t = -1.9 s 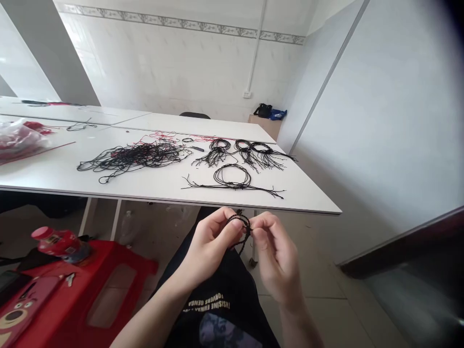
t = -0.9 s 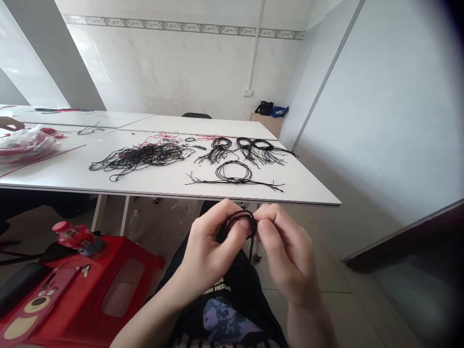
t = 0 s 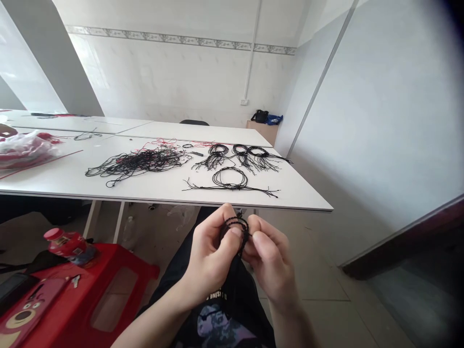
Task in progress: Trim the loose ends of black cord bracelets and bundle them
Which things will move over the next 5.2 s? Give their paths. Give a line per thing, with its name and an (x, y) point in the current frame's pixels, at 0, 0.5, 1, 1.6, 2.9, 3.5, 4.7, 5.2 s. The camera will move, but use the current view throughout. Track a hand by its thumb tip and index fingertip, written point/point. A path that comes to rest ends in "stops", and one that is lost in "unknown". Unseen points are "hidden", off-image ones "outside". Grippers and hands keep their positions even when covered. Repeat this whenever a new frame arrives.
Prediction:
black cord bracelet: (241, 230) (245, 232) (256, 244) (244, 241) (255, 225) (213, 223) (191, 178) (191, 180)
right hand: (252, 228)/(260, 253) (252, 237)/(249, 236) (252, 215)/(250, 213) (247, 231)/(244, 231) (260, 229)/(259, 235) (218, 229)/(215, 235) (200, 153)/(201, 155) (202, 158)/(203, 166)

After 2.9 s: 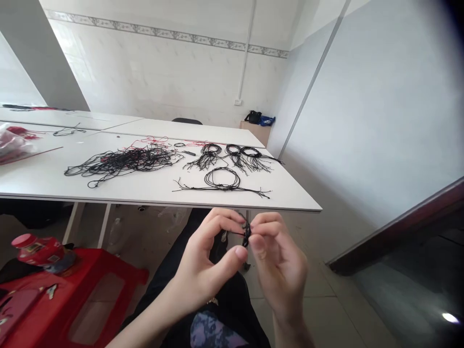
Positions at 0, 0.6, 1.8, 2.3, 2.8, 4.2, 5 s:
black cord bracelet: (246, 234) (202, 230) (182, 181) (183, 183) stops
small black thread snips: (190, 153) (190, 153) (192, 152) (193, 163) stops
left hand: (241, 247)/(242, 242) (199, 223)/(197, 236) (183, 165)/(184, 166) (185, 167)/(186, 166) stops
right hand: (252, 238)/(251, 245) (208, 237)/(205, 244) (192, 155)/(193, 157) (194, 160)/(195, 168) (193, 165)/(196, 171) stops

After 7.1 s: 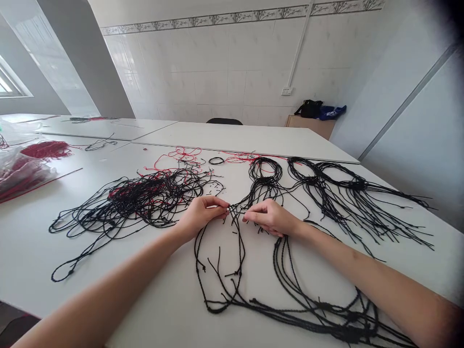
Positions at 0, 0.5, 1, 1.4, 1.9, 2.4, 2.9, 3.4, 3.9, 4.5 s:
left hand: (229, 207)/(225, 208) (232, 215)/(235, 209) (234, 216)/(236, 205) (233, 216)/(236, 204) (234, 215)/(236, 205) (233, 215)/(236, 205) (234, 216)/(236, 206) (231, 212)/(236, 206) (230, 209)/(231, 211) (230, 207)/(229, 207)

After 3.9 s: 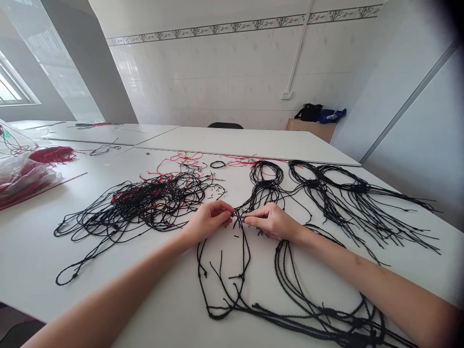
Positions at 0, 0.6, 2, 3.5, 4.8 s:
left hand: (232, 212)/(233, 214) (232, 211)/(230, 210) (231, 212)/(230, 212) (234, 217)/(235, 214) (236, 221)/(239, 216)

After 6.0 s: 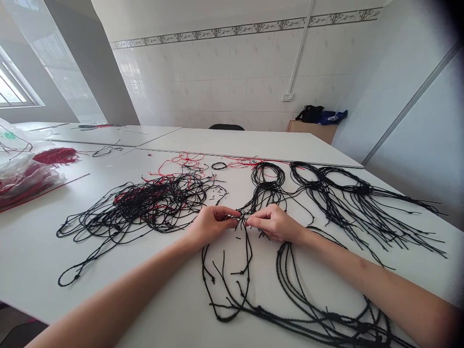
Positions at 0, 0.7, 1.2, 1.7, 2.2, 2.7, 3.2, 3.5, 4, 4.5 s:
black cord bracelet: (228, 260) (229, 262) (229, 243) (224, 229) (219, 229) (227, 234) outside hidden hidden hidden
small black thread snips: (245, 218) (246, 218) (246, 213) (249, 210) (233, 185) stops
left hand: (239, 221)/(240, 217) (239, 223)/(241, 217) (224, 198)/(228, 199) (212, 184)/(213, 191) (216, 193)/(214, 191) (230, 200)/(230, 198) (383, 331)/(358, 319) unknown
right hand: (246, 221)/(246, 230) (248, 221)/(250, 232) (251, 215)/(251, 225) (252, 209)/(248, 221) (231, 187)/(234, 184) (236, 207)/(241, 211) (384, 334)/outside unknown

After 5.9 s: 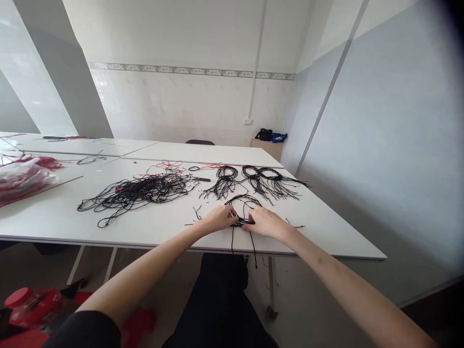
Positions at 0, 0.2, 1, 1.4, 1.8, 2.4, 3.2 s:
left hand: (237, 219)/(235, 219) (234, 223)/(235, 222) (232, 225)/(235, 227) (232, 226)/(235, 227) (231, 226)/(235, 223) (234, 231)/(237, 221) (145, 198)/(141, 191)
right hand: (244, 226)/(250, 223) (250, 226)/(251, 226) (272, 210)/(271, 211) (247, 198)/(249, 197) (235, 193)/(236, 191) (253, 223)/(250, 221) (253, 224)/(250, 221)

